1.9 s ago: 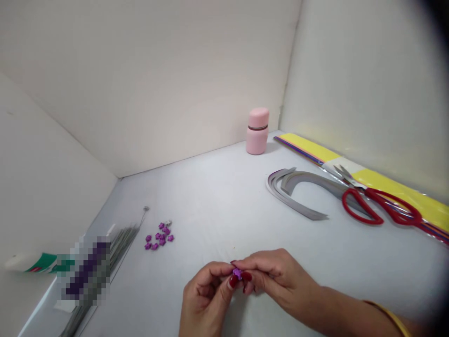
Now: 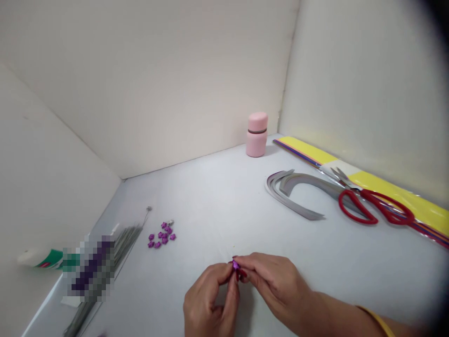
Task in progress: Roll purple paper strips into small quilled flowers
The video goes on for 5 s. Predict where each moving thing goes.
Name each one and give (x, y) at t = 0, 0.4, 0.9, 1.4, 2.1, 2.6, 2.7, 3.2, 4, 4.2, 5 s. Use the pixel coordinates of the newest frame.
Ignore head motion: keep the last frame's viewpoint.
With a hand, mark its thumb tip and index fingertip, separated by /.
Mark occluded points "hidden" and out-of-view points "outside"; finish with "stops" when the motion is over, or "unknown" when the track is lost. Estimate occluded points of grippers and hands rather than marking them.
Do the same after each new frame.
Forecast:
left hand: (231, 276)/(238, 270) (230, 276)/(236, 278) (235, 276)/(238, 270) (232, 276)/(238, 270) (232, 279)/(237, 283) (234, 279)/(239, 283) (234, 279)/(240, 281) (235, 278)/(241, 270) (232, 275)/(239, 278) (233, 276)/(239, 272) (234, 280)/(240, 283)
right hand: (246, 270)/(232, 268) (249, 275)/(233, 276) (246, 271)/(229, 265) (246, 269)/(234, 265) (256, 273)/(238, 275) (248, 271)/(231, 267) (249, 274)/(230, 267) (249, 270)/(233, 265) (248, 271)/(233, 270) (249, 271)/(231, 265) (252, 274)/(237, 278)

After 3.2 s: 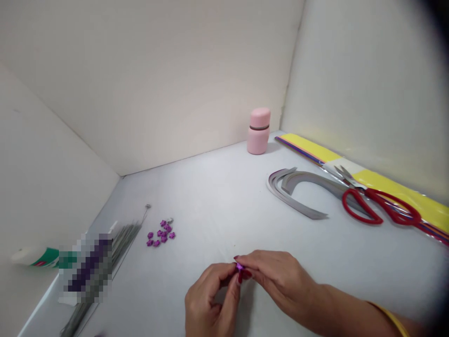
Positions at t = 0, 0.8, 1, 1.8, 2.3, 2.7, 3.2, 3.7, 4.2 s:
left hand: (236, 279)/(243, 271) (233, 276)/(240, 280) (234, 278)/(241, 273) (235, 281)/(241, 285) (237, 280)/(242, 280) (234, 277)/(239, 268) (235, 282)/(243, 281) (235, 276)/(238, 261) (236, 269)/(241, 268)
right hand: (251, 272)/(234, 266) (250, 272)/(234, 271) (251, 272)/(232, 266) (254, 276)/(238, 279) (250, 273)/(233, 270) (250, 268)/(238, 269) (253, 274)/(236, 277) (240, 258)/(243, 271) (239, 260)/(245, 277)

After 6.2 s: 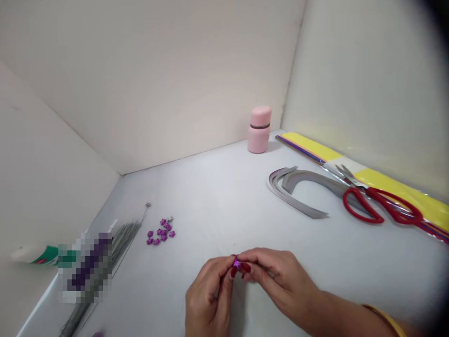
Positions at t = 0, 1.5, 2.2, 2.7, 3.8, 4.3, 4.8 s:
left hand: (230, 275)/(239, 263) (232, 277)/(240, 271) (234, 276)/(239, 279) (233, 275)/(240, 268) (231, 278)/(238, 270) (230, 278)/(238, 271) (233, 281)/(242, 274)

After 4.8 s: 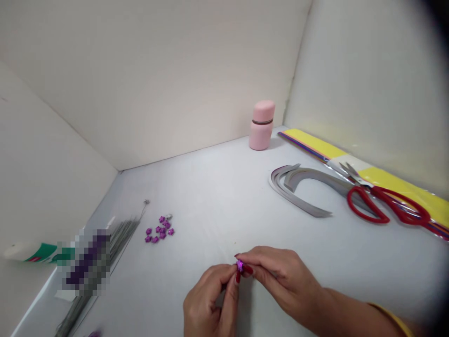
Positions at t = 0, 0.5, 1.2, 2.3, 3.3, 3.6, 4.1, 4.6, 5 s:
right hand: (249, 267)/(236, 267) (249, 270)/(233, 266) (255, 279)/(235, 274) (251, 271)/(236, 269) (250, 270)/(239, 270) (250, 270)/(239, 271) (249, 271)/(239, 275) (249, 273)/(237, 277) (251, 272)/(240, 278)

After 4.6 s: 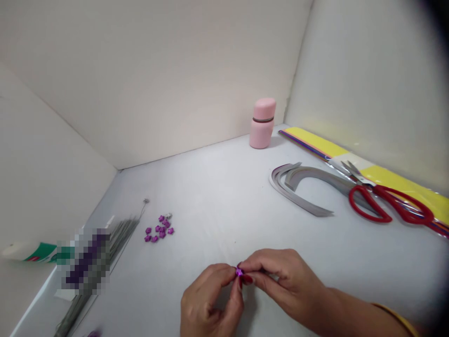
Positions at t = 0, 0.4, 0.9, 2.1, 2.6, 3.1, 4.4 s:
right hand: (249, 273)/(237, 277) (251, 272)/(240, 278) (252, 274)/(238, 279) (251, 270)/(237, 268) (254, 274)/(238, 276) (248, 269)/(236, 266) (250, 270)/(238, 274)

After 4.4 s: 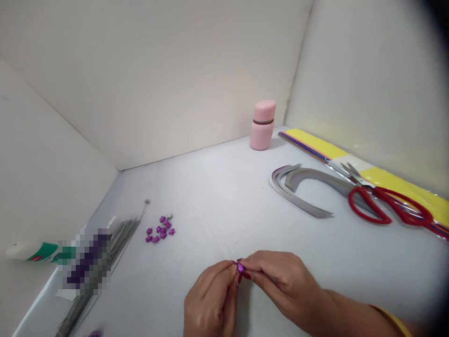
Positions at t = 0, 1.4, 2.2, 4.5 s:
small purple folded paper star: (241, 269) (239, 266) hidden (165, 250)
left hand: (229, 278)/(241, 271) (238, 273)/(241, 268) (153, 260)/(157, 247) (257, 254)/(254, 263)
right hand: (251, 270)/(238, 274) (249, 268)/(239, 271) (250, 263)/(240, 266) (288, 195)/(288, 187)

